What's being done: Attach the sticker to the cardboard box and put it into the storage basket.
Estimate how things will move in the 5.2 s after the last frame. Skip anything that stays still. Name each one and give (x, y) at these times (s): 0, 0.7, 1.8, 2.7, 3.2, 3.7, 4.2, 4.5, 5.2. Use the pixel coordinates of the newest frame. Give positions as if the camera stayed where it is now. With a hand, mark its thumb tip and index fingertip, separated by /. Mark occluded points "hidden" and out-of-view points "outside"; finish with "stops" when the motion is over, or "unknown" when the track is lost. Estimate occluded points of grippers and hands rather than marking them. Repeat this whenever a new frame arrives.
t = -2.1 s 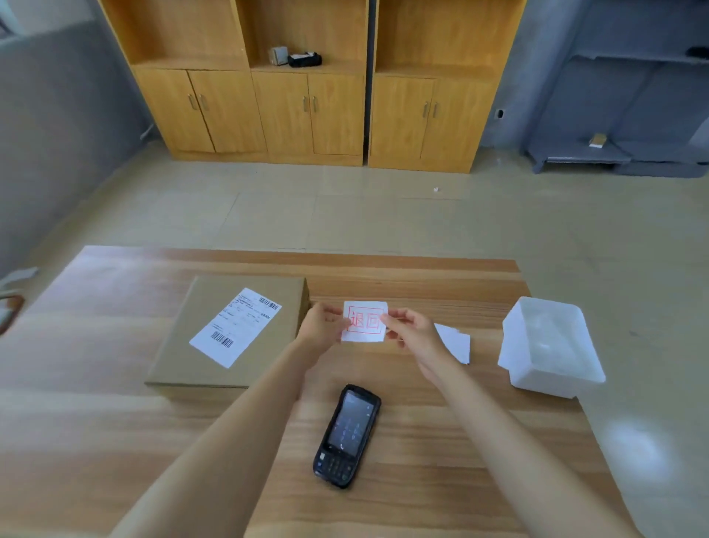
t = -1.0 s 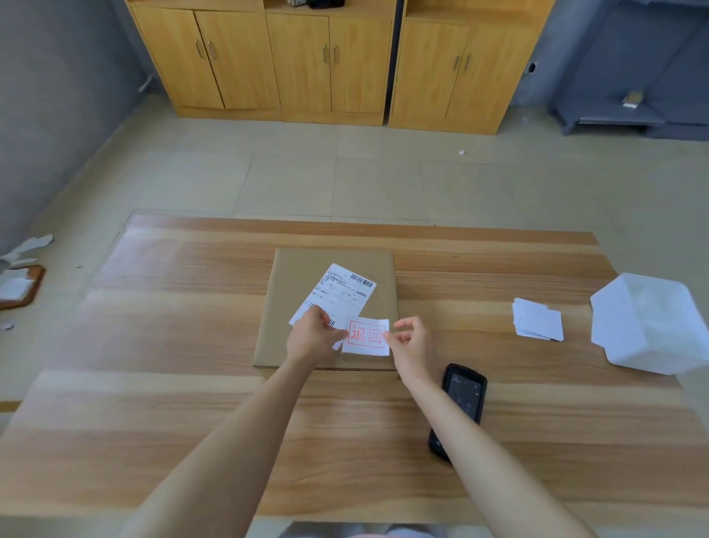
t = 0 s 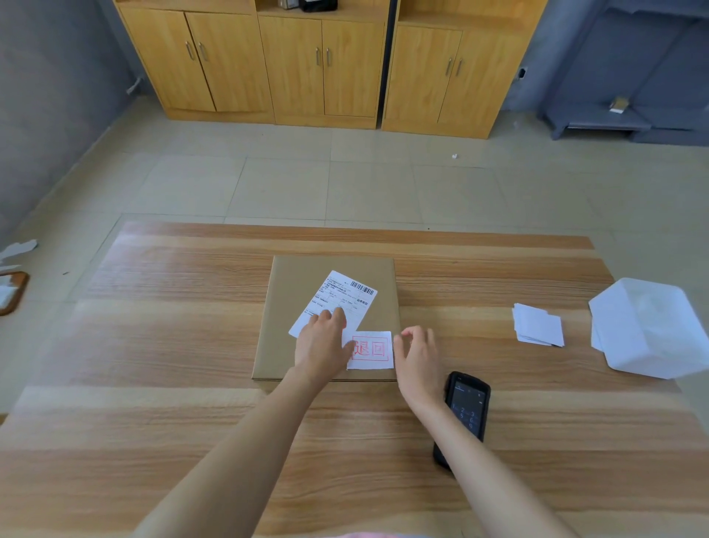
white sticker with red characters: (370, 349) (373, 341) outside stops
cardboard box with slanted shipping label: (329, 315) (329, 315) (333, 316) (287, 301) (160, 359) outside outside outside outside
left hand: (352, 335)/(341, 319) (355, 376)/(353, 363) (290, 330)/(262, 312) (225, 338)/(213, 323) (73, 453)/(46, 433) outside outside unknown
right hand: (399, 334)/(401, 333) (368, 358)/(372, 346) (385, 334)/(412, 321) (342, 318)/(351, 311) (244, 335)/(246, 325) (86, 442)/(88, 431) outside outside outside

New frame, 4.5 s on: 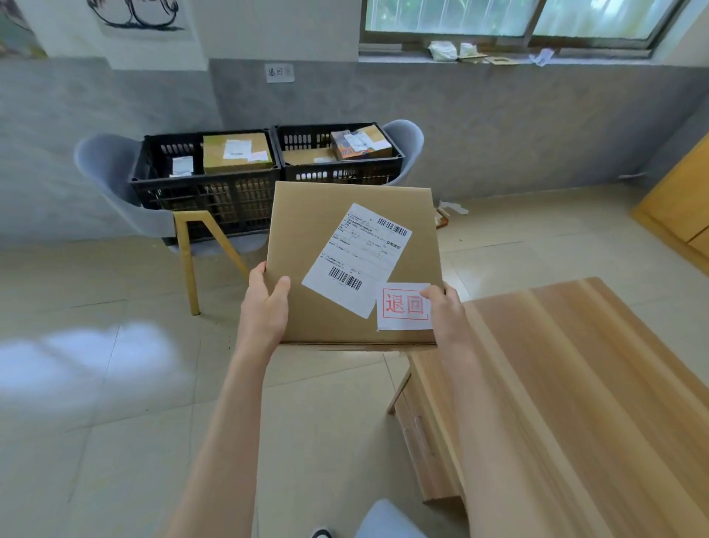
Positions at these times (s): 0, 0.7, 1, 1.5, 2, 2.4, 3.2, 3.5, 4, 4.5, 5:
cardboard box with slanted shipping label: (354, 262) (327, 189) (323, 164) (309, 144) (296, 123) (301, 118) (309, 112) (309, 119) (307, 128) (321, 128) (310, 129)
left hand: (280, 272)/(261, 256) (271, 200)/(255, 193) (273, 171)/(254, 166) (266, 148)/(250, 147) (258, 123)/(245, 124) (267, 117)/(255, 119) (281, 111)/(271, 114) (283, 117)/(273, 120) (282, 126)/(272, 128) (297, 125)/(288, 129) (286, 129)/(276, 134)
right hand: (425, 289)/(419, 282) (381, 202)/(376, 204) (374, 174)/(369, 175) (350, 148)/(352, 155) (334, 129)/(338, 132) (335, 122)/(340, 126) (338, 115)/(340, 120) (336, 121)/(339, 126) (334, 133)/(337, 138) (347, 131)/(350, 138) (336, 129)/(339, 135)

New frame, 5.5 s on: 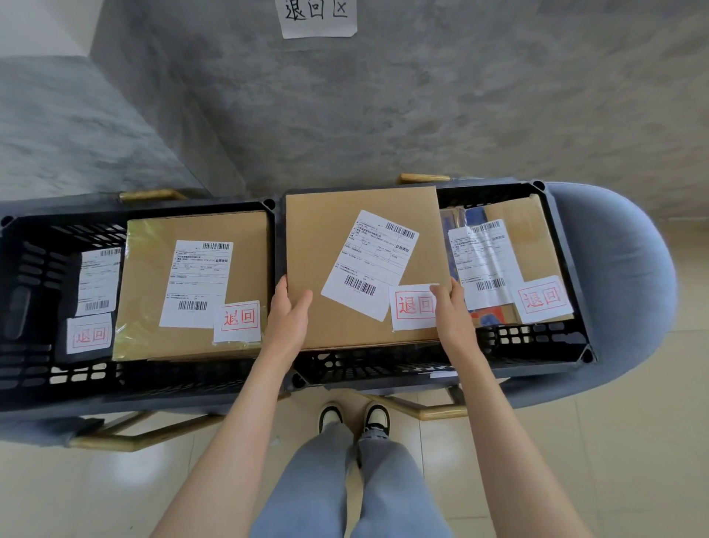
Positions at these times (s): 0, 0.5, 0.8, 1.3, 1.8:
left hand: (305, 286)/(282, 270) (304, 287)/(289, 270) (304, 287)/(288, 271) (313, 290)/(298, 276) (316, 293)/(296, 275)

